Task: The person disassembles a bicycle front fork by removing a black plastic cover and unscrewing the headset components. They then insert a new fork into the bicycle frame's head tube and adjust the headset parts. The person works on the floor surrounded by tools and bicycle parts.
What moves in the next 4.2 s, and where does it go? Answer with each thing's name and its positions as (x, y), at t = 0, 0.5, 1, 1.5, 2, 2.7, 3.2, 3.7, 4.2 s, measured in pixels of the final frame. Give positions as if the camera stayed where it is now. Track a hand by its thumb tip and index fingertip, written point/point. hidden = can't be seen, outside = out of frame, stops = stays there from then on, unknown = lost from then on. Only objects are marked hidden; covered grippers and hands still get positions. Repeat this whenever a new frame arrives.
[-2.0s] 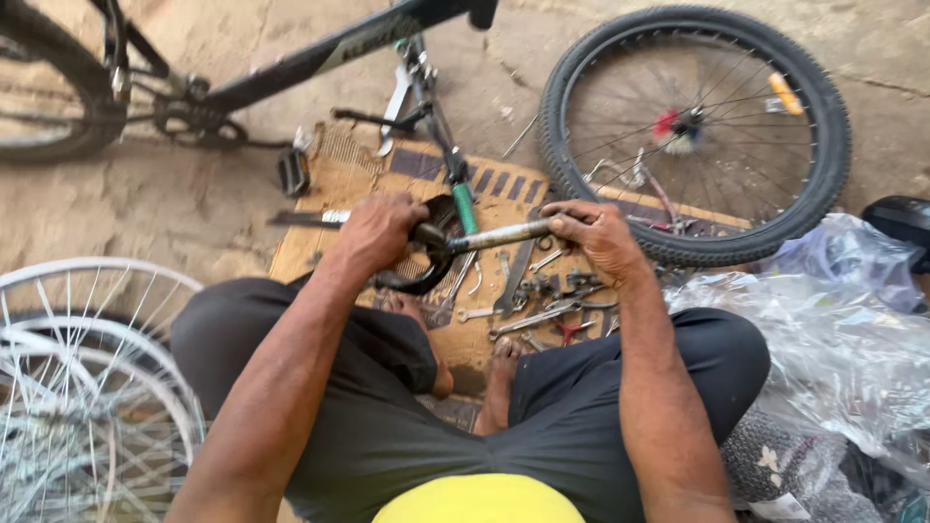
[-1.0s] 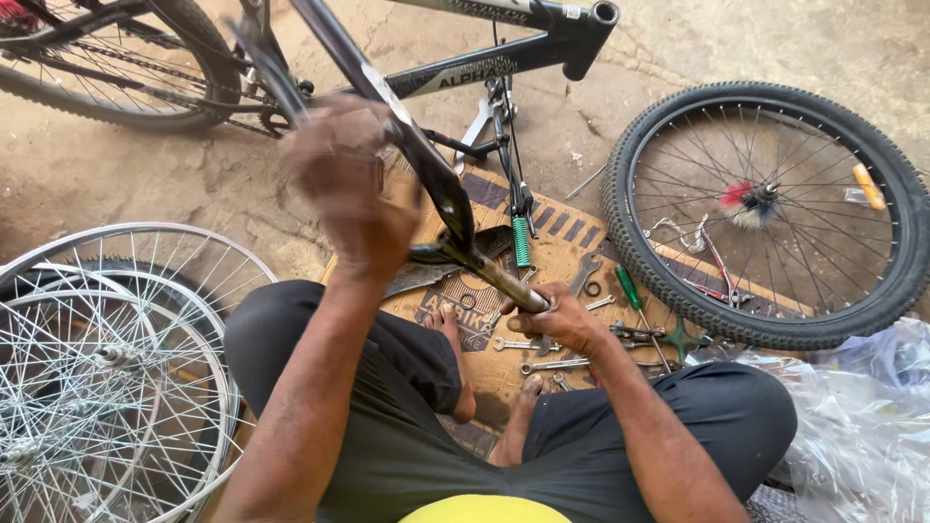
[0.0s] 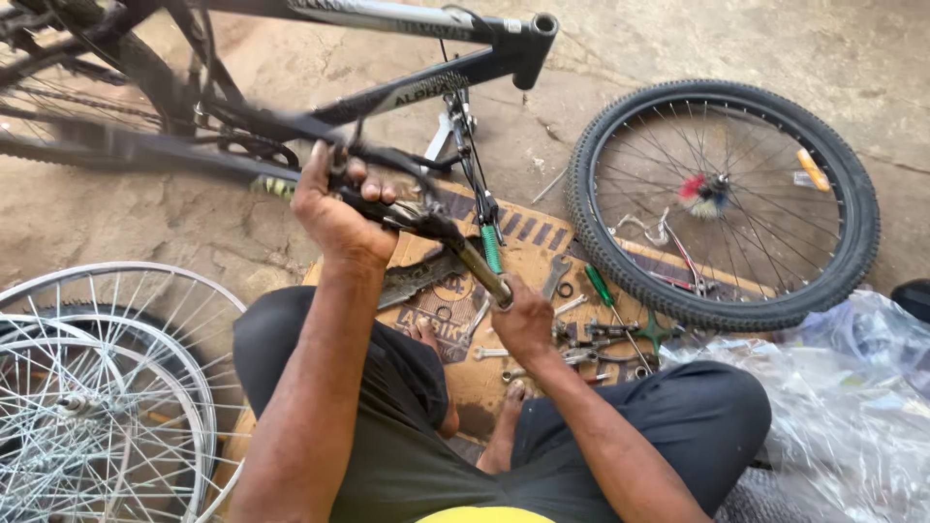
black bicycle front fork: (327, 174) (303, 183) (333, 166) (317, 177) (310, 182) (309, 172) (323, 177) (325, 175) (323, 183)
small dark headset nut: hidden hidden hidden hidden (498, 306) (522, 299) (549, 287) (556, 280) (554, 275)
left hand: (314, 149)/(335, 158) (290, 149)/(309, 156) (301, 129)/(327, 132) (304, 137)/(320, 148) (297, 138)/(314, 148) (312, 130)/(333, 135) (377, 125)/(381, 131) (366, 122)/(374, 135) (350, 123)/(358, 135)
right hand: (490, 302)/(498, 287) (510, 296)/(501, 289) (508, 335)/(482, 338) (491, 315)/(494, 321) (474, 324)/(495, 322) (542, 286)/(521, 286) (559, 279)/(558, 271) (547, 291)/(559, 274) (561, 284)/(558, 274)

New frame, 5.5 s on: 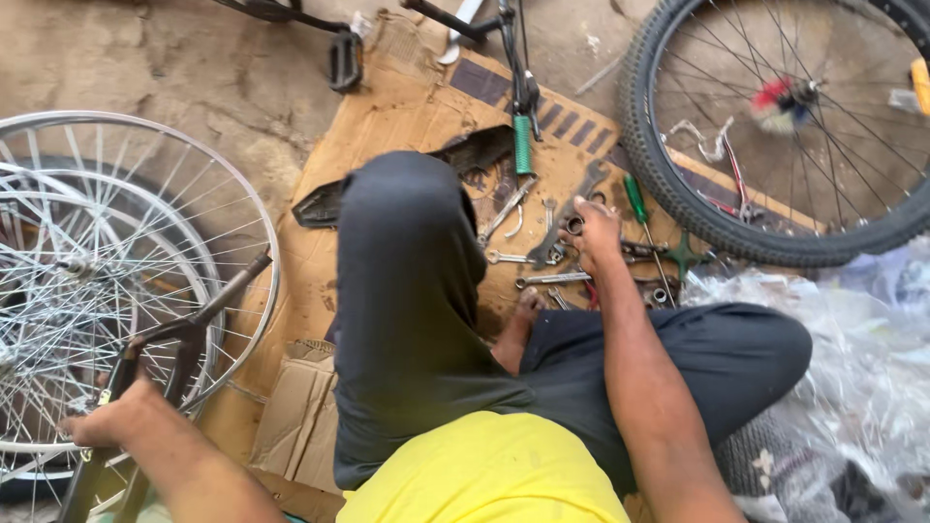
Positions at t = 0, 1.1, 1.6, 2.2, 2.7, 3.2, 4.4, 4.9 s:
black bicycle front fork: (134, 407) (175, 334) stops
small dark headset nut: (574, 224) (583, 207) (603, 202) (586, 175) (601, 168) (599, 177) (619, 114) (590, 118)
left hand: (47, 428)/(73, 408) (569, 121)/(567, 108) (578, 115)/(572, 94) (567, 130)/(564, 116) (563, 129)/(572, 78) (578, 115)/(578, 102) (611, 106)/(616, 92) (587, 97)/(605, 67)
right hand: (580, 200)/(574, 201) (589, 192)/(587, 191) (611, 183)/(608, 184) (600, 149)/(596, 149) (613, 150)/(628, 136) (605, 162)/(608, 152) (615, 125)/(629, 97) (578, 127)/(598, 76)

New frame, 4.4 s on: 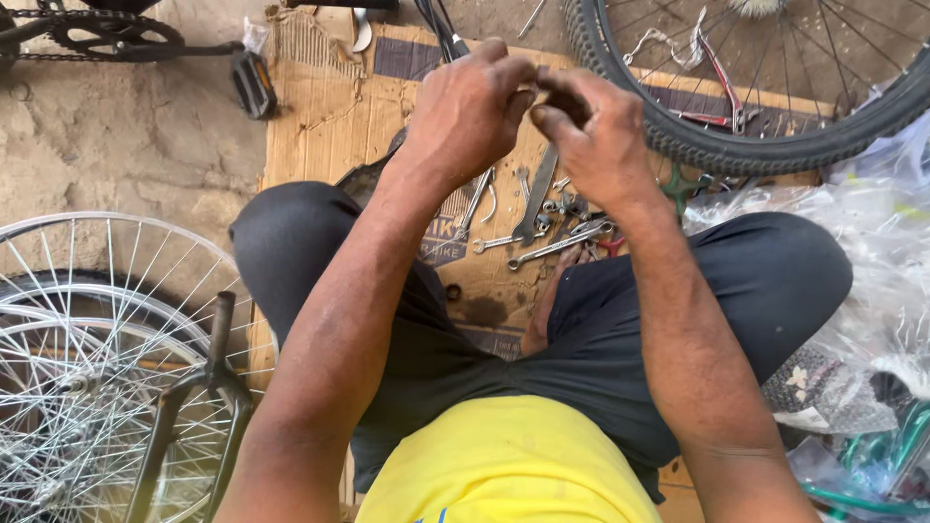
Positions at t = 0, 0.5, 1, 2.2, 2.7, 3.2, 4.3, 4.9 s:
small dark headset nut: (538, 99) (508, 113) (533, 99) hidden hidden hidden hidden (617, 147)
flat dark headset wrench: (541, 183) (541, 183) (541, 183) hidden (552, 198) (561, 142) (540, 226) (540, 226)
long silver ring spanner: (558, 245) (558, 245) (558, 245) (558, 245) (558, 245) (558, 245) (561, 253) (683, 139)
left hand: (526, 93)/(527, 76) (496, 91)/(505, 50) (549, 109)/(542, 46) (549, 98)/(548, 75) (558, 103)/(549, 88) (548, 129)/(536, 91) (584, 125)/(591, 110) (648, 162)/(620, 132)
right hand: (537, 113)/(543, 76) (499, 126)/(500, 64) (539, 123)/(551, 65) (557, 186)/(576, 185) (547, 173)/(559, 167) (586, 103)/(591, 87) (604, 242)/(617, 222) (690, 180)/(682, 166)

